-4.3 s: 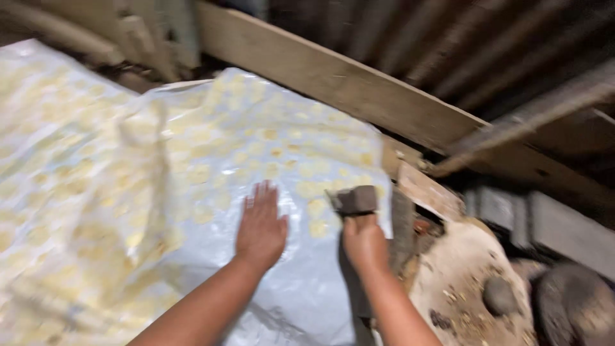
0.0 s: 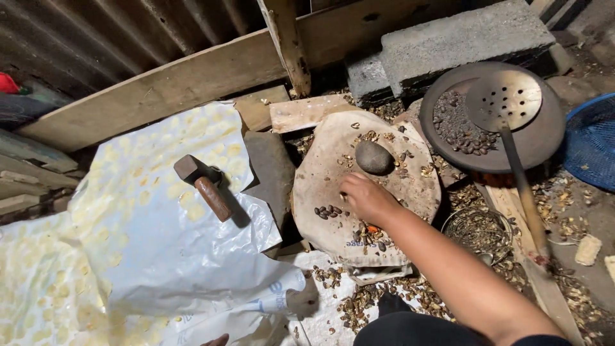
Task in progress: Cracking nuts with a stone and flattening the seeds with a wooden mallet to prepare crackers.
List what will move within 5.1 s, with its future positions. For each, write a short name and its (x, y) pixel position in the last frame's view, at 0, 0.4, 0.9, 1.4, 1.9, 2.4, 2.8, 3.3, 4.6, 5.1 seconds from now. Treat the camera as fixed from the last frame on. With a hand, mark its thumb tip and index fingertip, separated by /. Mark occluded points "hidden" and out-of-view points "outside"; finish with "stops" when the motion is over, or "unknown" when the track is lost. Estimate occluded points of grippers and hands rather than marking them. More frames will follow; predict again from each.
round grey stone: (374, 158) (374, 158) (376, 160) (380, 208) (383, 191) (382, 203) (356, 208) (365, 211) (344, 207) (340, 199)
handful of dark roasted nuts: (328, 211) (328, 211) (340, 221) hidden hidden hidden hidden hidden hidden hidden
left hand: (234, 345)/(230, 332) (293, 270)/(297, 256) (342, 226)/(340, 212) (342, 219)/(335, 206) (331, 217)/(331, 207) (349, 216)/(345, 212) (332, 215)/(331, 203) (350, 212)/(340, 207) (329, 214)/(327, 210) (323, 218)/(321, 208)
right hand: (349, 193)/(341, 192) (385, 227)/(377, 217) (369, 179)/(371, 152) (382, 218)/(387, 196) (378, 198)/(385, 179) (376, 207)/(381, 188) (357, 222)/(357, 200) (366, 226)/(369, 202) (342, 217)/(355, 199) (334, 207)/(348, 191)

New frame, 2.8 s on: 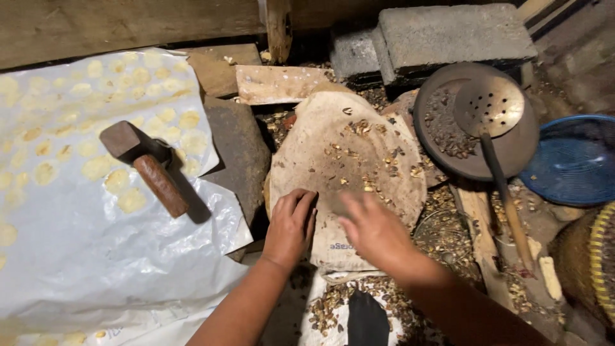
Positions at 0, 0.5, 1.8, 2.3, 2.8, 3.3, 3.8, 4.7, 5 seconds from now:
round grey stone: (346, 204) (351, 206) (329, 199) (324, 190) (328, 203) (327, 188) (332, 197) (319, 197) (295, 196)
left hand: (313, 208)/(314, 193) (333, 205)/(321, 197) (310, 205)/(308, 201) (304, 210)/(302, 198) (309, 206)/(303, 204) (297, 207)/(297, 194) (307, 202)/(303, 197) (295, 210)/(277, 183) (297, 214)/(275, 184)
right hand: (345, 219)/(345, 194) (351, 222)/(355, 196) (326, 211)/(340, 191) (318, 198)/(332, 181) (325, 212)/(338, 195) (318, 194)/(335, 179) (328, 204)/(338, 188) (316, 207)/(326, 188) (295, 204)/(304, 181)

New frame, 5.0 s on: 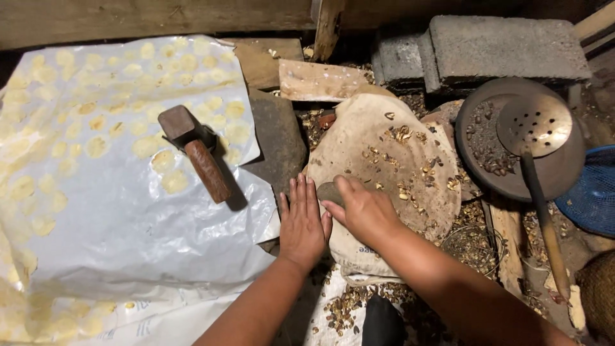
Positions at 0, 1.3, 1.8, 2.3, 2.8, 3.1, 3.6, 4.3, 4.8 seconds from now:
round grey stone: (332, 194) (374, 166) stops
handful of pale shelled seeds: hidden hidden hidden (335, 197) (349, 208) (329, 203) (323, 197) (361, 229) hidden
left hand: (330, 212)/(312, 181) (356, 227)/(356, 214) (353, 214)/(352, 208) (335, 196)/(334, 201) (350, 208)/(350, 208) (334, 198)/(339, 196) (323, 197)/(324, 194) (363, 230)/(352, 224) (339, 207)/(336, 202)
right hand: (331, 202)/(342, 181) (398, 206)/(401, 201) (388, 225)/(380, 219) (391, 225)/(381, 209) (396, 214)/(394, 210) (422, 204)/(412, 195) (396, 228)/(386, 218) (398, 210)/(394, 198) (402, 215)/(394, 204)

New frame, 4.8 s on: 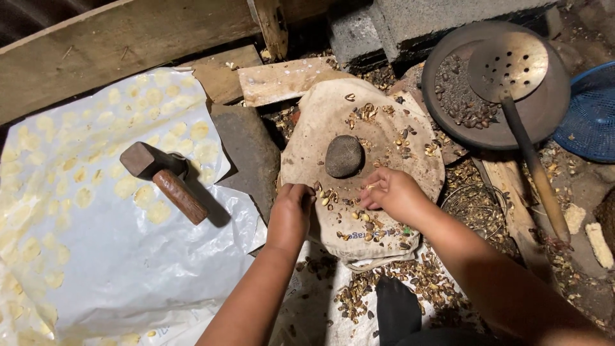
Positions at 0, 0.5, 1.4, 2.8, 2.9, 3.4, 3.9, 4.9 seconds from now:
square-headed mallet with wooden handle: (163, 179) (163, 179) (163, 179) (138, 138) (137, 153) (118, 188) (47, 183) (119, 205)
left hand: (314, 198)/(311, 194) (319, 201)/(321, 190) (297, 199)/(312, 198) (103, 234)/(109, 224) (115, 229)/(120, 219) (121, 222)/(118, 216) (125, 223)/(106, 206) (101, 236)/(105, 233)
right hand: (376, 192)/(369, 183) (373, 194)/(363, 183) (333, 207)/(333, 205) (143, 151)/(174, 142) (146, 170)/(173, 159) (132, 214)/(146, 205) (79, 210)/(86, 200) (131, 218)/(151, 205)

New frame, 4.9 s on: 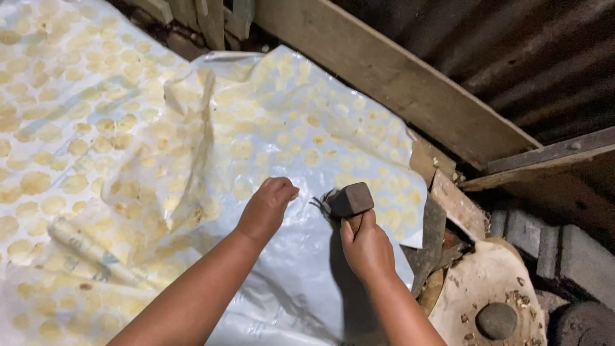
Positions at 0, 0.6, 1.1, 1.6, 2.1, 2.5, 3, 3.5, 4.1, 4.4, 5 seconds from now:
square-headed mallet with wooden handle: (350, 205) (351, 191) (381, 174) (363, 177) (407, 138) (352, 154) (348, 152) (375, 198) (390, 218) (390, 218) (376, 201)
left hand: (295, 198)/(296, 197) (299, 184)/(305, 178) (307, 182)/(311, 168) (293, 194)/(302, 187) (308, 179)/(317, 146) (293, 190)/(300, 172) (293, 194)/(302, 178) (291, 190)/(301, 177) (298, 198)/(306, 186) (294, 211)/(304, 197) (311, 239)/(322, 232)
right hand: (347, 221)/(360, 223) (348, 202)/(362, 203) (359, 199)/(370, 206) (349, 202)/(367, 206) (378, 162)/(394, 161) (344, 170)/(363, 175) (345, 169)/(363, 172) (370, 212)/(384, 218) outside outside (368, 222)/(383, 222)

